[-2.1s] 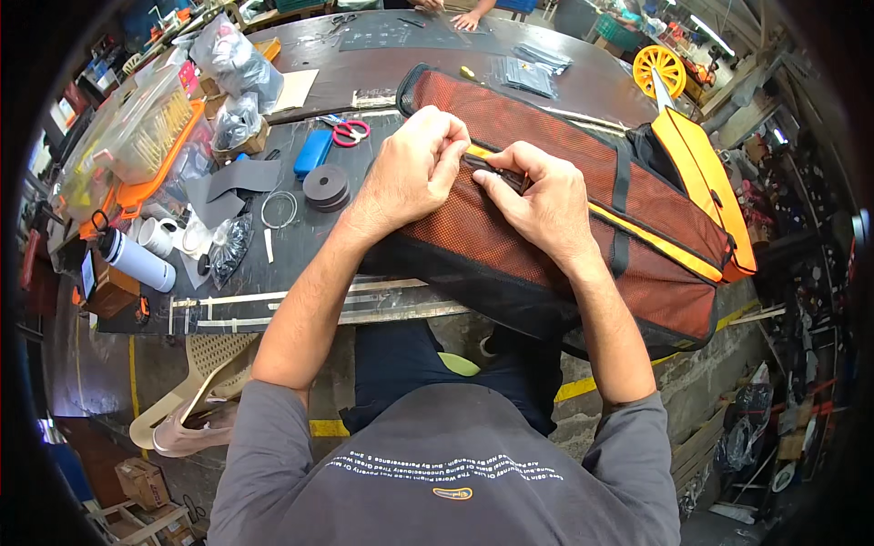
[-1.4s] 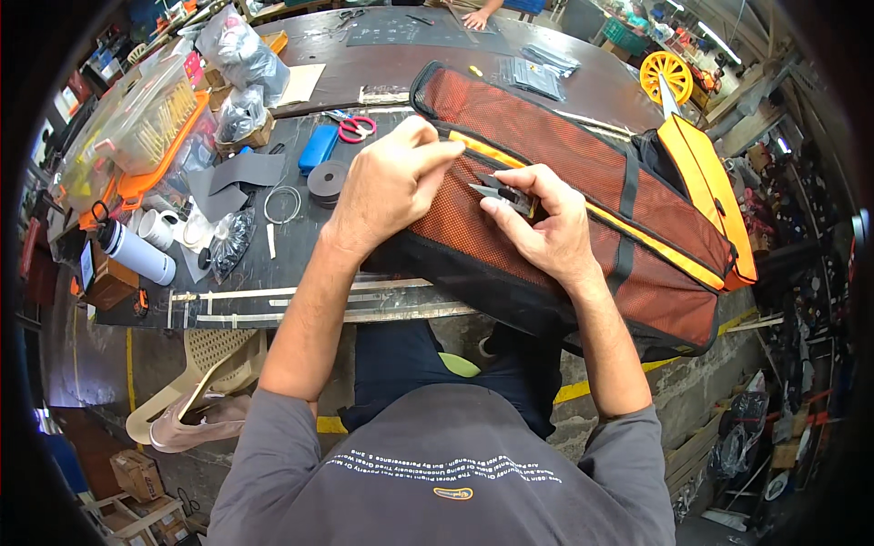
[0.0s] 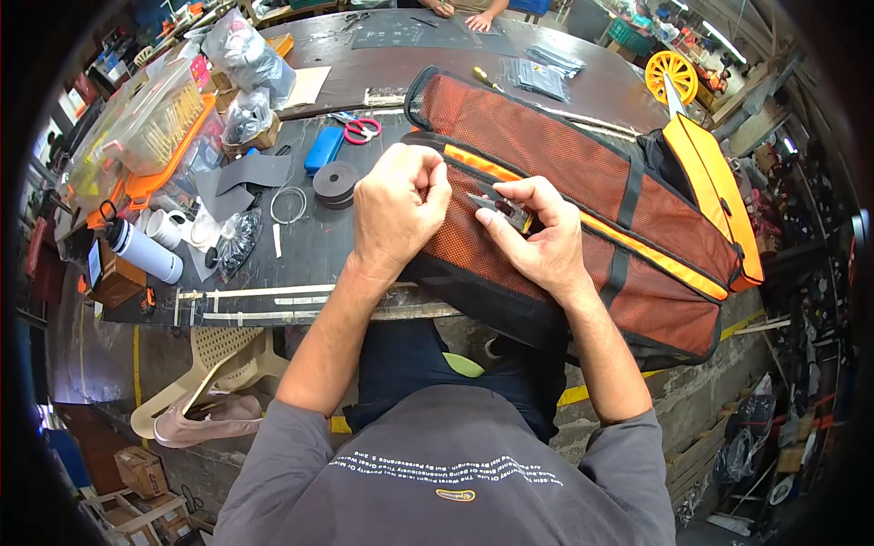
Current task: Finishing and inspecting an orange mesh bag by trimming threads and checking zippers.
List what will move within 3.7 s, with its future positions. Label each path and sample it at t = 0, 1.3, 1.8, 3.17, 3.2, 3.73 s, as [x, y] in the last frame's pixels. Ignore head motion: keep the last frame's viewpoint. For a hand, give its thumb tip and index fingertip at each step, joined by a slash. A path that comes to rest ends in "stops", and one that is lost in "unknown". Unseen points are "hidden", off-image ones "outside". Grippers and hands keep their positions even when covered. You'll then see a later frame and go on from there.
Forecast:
orange bag with black mesh cover: [557, 221] [557, 221] [557, 221] [548, 219] [549, 218] [574, 228]
small black thread snips: [504, 209] [479, 185] [483, 183] [501, 136] [506, 135] hidden
left hand: [438, 172]/[435, 167] [434, 171]/[428, 170] [429, 174]/[423, 172] [422, 201]/[401, 178] [418, 199]/[403, 179] [394, 238]/[362, 196]
right hand: [480, 217]/[498, 193] [462, 190]/[477, 175] [462, 188]/[476, 173] [466, 155]/[500, 118] [471, 164]/[503, 119] [723, 354]/[722, 361]

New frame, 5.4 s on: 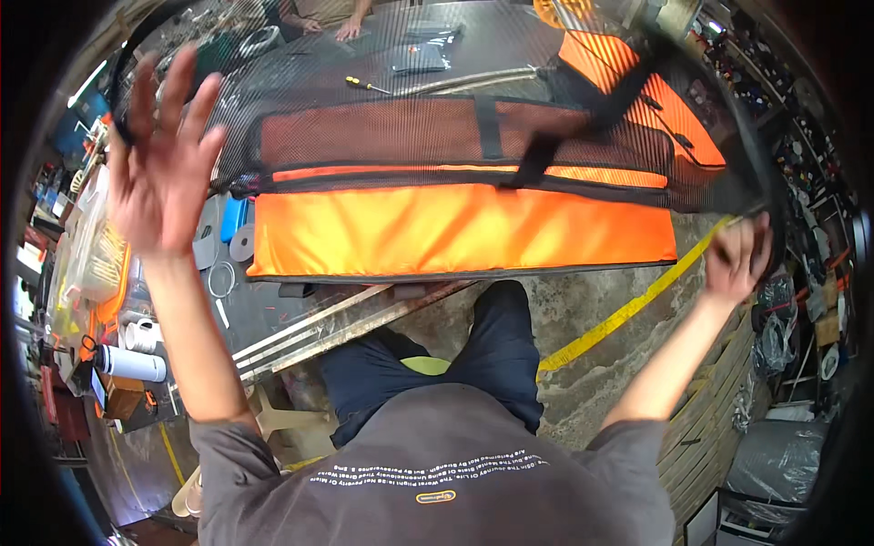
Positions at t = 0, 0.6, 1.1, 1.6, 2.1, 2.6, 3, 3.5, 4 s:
orange bag with black mesh cover: [464, 198] [445, 161] [445, 160] [446, 171] [447, 169] [409, 154] [397, 154] [370, 169] [353, 162]
small black thread snips: hidden [685, 130] [684, 129] [683, 146] [688, 254] [634, 172] [625, 174] [601, 151] [516, 111]
left hand: [101, 162]/[139, 75] [224, 19]/[275, 12] [233, 34]/[280, 32] [237, 124]/[245, 88] [244, 249]/[244, 227] [205, 183]/[212, 177] [200, 222]/[200, 210] [246, 260]/[239, 252] [255, 233]/[246, 234]
right hand: [759, 231]/[751, 227] [696, 92]/[693, 121] [682, 96]/[664, 94] [693, 111]/[680, 103] [686, 230]/[680, 222] [621, 152]/[614, 142] [605, 153]/[609, 140] [573, 130]/[579, 119] [481, 98]/[496, 99]

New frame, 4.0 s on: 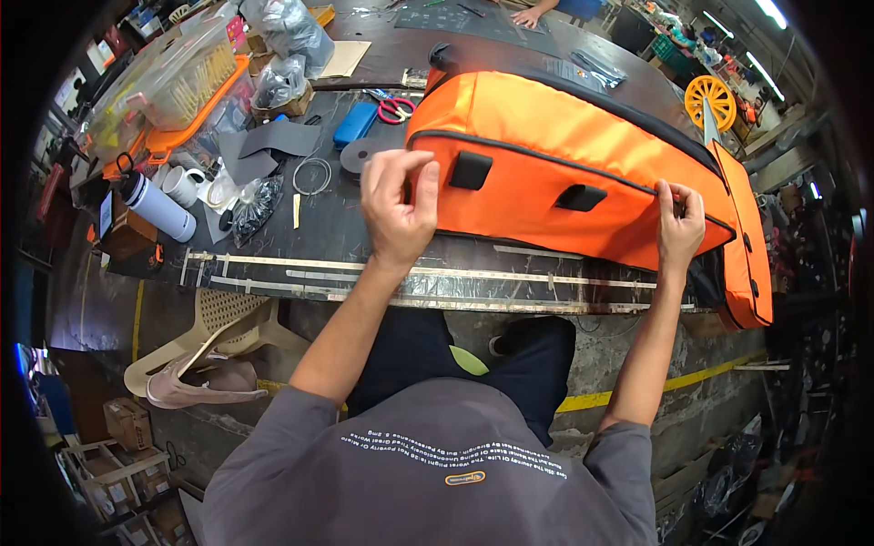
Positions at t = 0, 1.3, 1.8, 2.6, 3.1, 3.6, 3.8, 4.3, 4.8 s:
small black thread snips: [679, 207] [541, 208] [633, 212] hidden hidden hidden hidden hidden hidden
left hand: [435, 163]/[424, 157] [466, 182]/[463, 185] [399, 227]/[408, 234] [402, 183]/[399, 174] [401, 183]/[399, 181] [408, 185]/[407, 176] [403, 173]/[405, 166] [405, 200]/[387, 204] [408, 162]/[394, 175]
right hand: [662, 180]/[668, 187] [529, 214]/[543, 185] [603, 192]/[616, 180] [624, 254]/[624, 279] [600, 262]/[599, 280] [615, 265]/[615, 277] [626, 277]/[623, 288] [687, 273]/[682, 263] [698, 241]/[689, 240]

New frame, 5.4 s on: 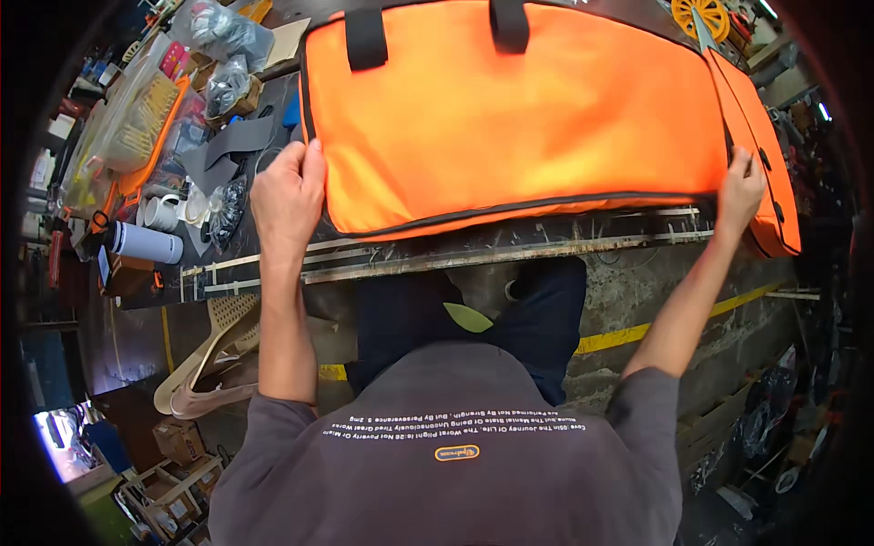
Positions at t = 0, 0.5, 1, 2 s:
left hand: [314, 143]/[304, 170] [426, 206]/[440, 186] [428, 238]/[463, 216] [497, 186]/[495, 187]
right hand: [735, 143]/[726, 150] [519, 171]/[515, 197] [522, 187]/[518, 209] [525, 190]/[523, 210]

